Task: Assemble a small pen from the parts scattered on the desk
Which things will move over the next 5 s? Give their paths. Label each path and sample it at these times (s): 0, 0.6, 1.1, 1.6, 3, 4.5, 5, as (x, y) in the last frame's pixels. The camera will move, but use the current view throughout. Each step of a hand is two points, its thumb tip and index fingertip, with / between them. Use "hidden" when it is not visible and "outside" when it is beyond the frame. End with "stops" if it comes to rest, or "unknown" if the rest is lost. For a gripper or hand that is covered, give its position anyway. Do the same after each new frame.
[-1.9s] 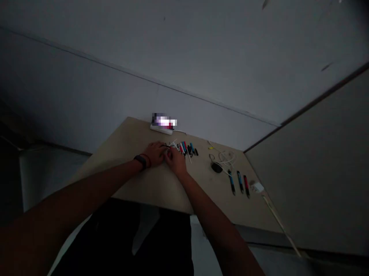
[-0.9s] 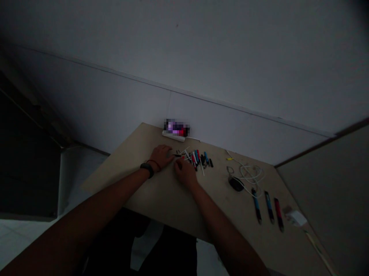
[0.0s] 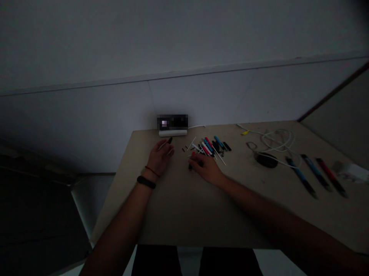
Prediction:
black pen section with white refill: (169, 141) (173, 141) (175, 148) (178, 151) (175, 146) (183, 150) (171, 144)
left hand: (170, 145)/(166, 142) (169, 143)/(169, 143) (172, 148)/(173, 145) (177, 151)/(176, 147) (172, 145)/(171, 147) (182, 151)/(181, 152) (174, 147)/(175, 144)
right hand: (189, 162)/(190, 166) (190, 161)/(190, 166) (197, 153)/(199, 159) (193, 157)/(196, 163) (189, 149)/(187, 145) (186, 150)/(185, 146) (203, 137)/(201, 139)

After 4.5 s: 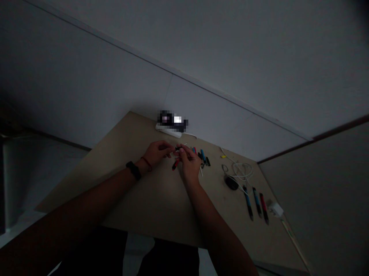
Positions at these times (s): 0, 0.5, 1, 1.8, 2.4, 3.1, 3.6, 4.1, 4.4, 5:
black pen section with white refill: (177, 149) (167, 139) (167, 143) (168, 146) (168, 147) (169, 149) (170, 150) (172, 152) stops
left hand: (176, 150)/(173, 150) (168, 143)/(169, 140) (170, 146)/(169, 144) (171, 149)/(170, 147) (172, 150)/(170, 147) (172, 152)/(171, 150) (173, 153)/(172, 151) (176, 155)/(175, 152) stops
right hand: (181, 150)/(179, 146) (198, 145)/(194, 146) (175, 157)/(177, 157) (177, 156)/(177, 153) (187, 159)/(184, 157) (188, 151)/(186, 152) (182, 153)/(179, 153) (186, 151)/(183, 152) (185, 151)/(182, 152) (182, 151)/(179, 151)

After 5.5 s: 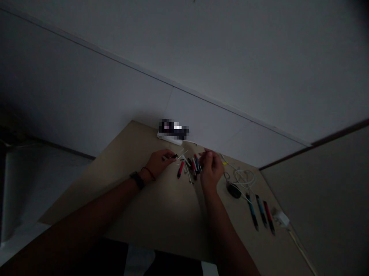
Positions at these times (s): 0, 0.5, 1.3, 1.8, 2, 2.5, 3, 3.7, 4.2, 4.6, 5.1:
black pen section with white refill: (174, 156) (172, 154) (170, 155) (171, 156) (172, 156) (173, 155) (171, 149) (175, 152) (179, 154) stops
left hand: (176, 160)/(175, 158) (175, 157)/(174, 154) (172, 153)/(171, 152) (174, 153)/(171, 155) (174, 153)/(171, 155) (175, 151)/(172, 154) (169, 146)/(170, 147) (173, 149)/(173, 150) (177, 152)/(175, 153) stops
right hand: (209, 153)/(203, 151) (218, 152)/(212, 153) (219, 163)/(216, 165) (206, 171)/(205, 170) (206, 171)/(203, 170) (206, 165)/(204, 166) (181, 159)/(179, 160) (182, 160)/(181, 161) (187, 159)/(181, 163) (184, 159)/(180, 164) (184, 160)/(180, 168)

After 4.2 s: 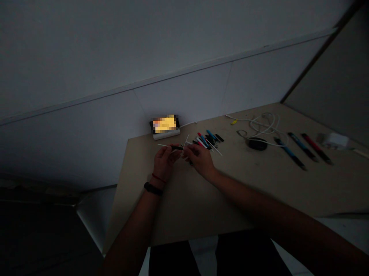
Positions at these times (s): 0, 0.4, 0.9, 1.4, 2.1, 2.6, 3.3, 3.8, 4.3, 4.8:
black pen section with white refill: (175, 147) (176, 148) (176, 149) (176, 149) (176, 150) (170, 149) (172, 151) (170, 152) stops
red pen barrel: (190, 156) (190, 156) (190, 156) (190, 156) (190, 156) (190, 156) (190, 156) (190, 156) (187, 154) (188, 148)
right hand: (183, 148)/(183, 153) (182, 149)/(183, 154) (182, 150)/(185, 158) (181, 150)/(183, 158) (182, 148)/(185, 159) (202, 130)/(199, 137) (190, 143)/(191, 148) (184, 169)/(180, 166) (188, 165)/(187, 163) (194, 151)/(189, 147)

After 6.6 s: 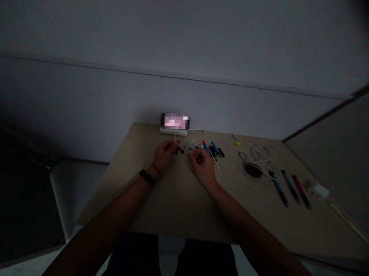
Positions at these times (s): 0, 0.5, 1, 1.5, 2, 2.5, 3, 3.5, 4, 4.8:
black pen section with white refill: (176, 149) (176, 147) (173, 147) (173, 148) (177, 149) (181, 150) (180, 151) (184, 160) (185, 162) (184, 160)
red pen barrel: (178, 148) (174, 148) (174, 147) (174, 148) (178, 149) (180, 142) (179, 143) (187, 151) (189, 152) (190, 150)
left hand: (178, 144)/(179, 145) (178, 145)/(178, 146) (176, 143)/(175, 143) (177, 142)/(177, 142) (180, 144)/(182, 143) (184, 149)/(185, 151) (182, 147)/(185, 149) (189, 156)/(191, 159) (191, 159)/(190, 163) (188, 154)/(188, 159)
right hand: (187, 156)/(190, 159) (149, 200)/(150, 197) (158, 189)/(156, 188) (188, 150)/(187, 149) (182, 155)/(180, 153) (184, 154)/(181, 155) (184, 153)/(182, 154) (197, 144)/(196, 145) (192, 147)/(190, 147) (190, 148)/(192, 146)

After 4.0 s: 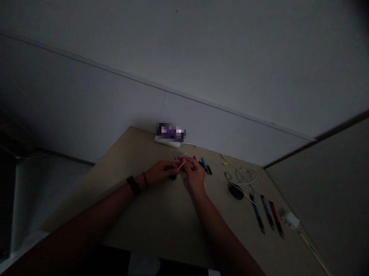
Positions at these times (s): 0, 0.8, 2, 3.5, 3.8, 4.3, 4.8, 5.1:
black pen section with white refill: (175, 174) (174, 171) (168, 159) stops
red pen barrel: (180, 165) (182, 163) (179, 170) (174, 174) (173, 175) (175, 173) stops
left hand: (181, 172)/(180, 175) (179, 166)/(178, 171) (171, 160)/(171, 161) (168, 156)/(168, 149) (170, 154)/(167, 153) (171, 154)/(173, 153) (170, 154)/(171, 154) (170, 155)/(170, 150)
right hand: (183, 160)/(181, 160) (182, 161)/(184, 159) (178, 163)/(177, 160) (171, 165)/(171, 164) (171, 167)/(169, 165) (174, 165)/(173, 165) (171, 165)/(169, 168) (172, 165)/(168, 169)

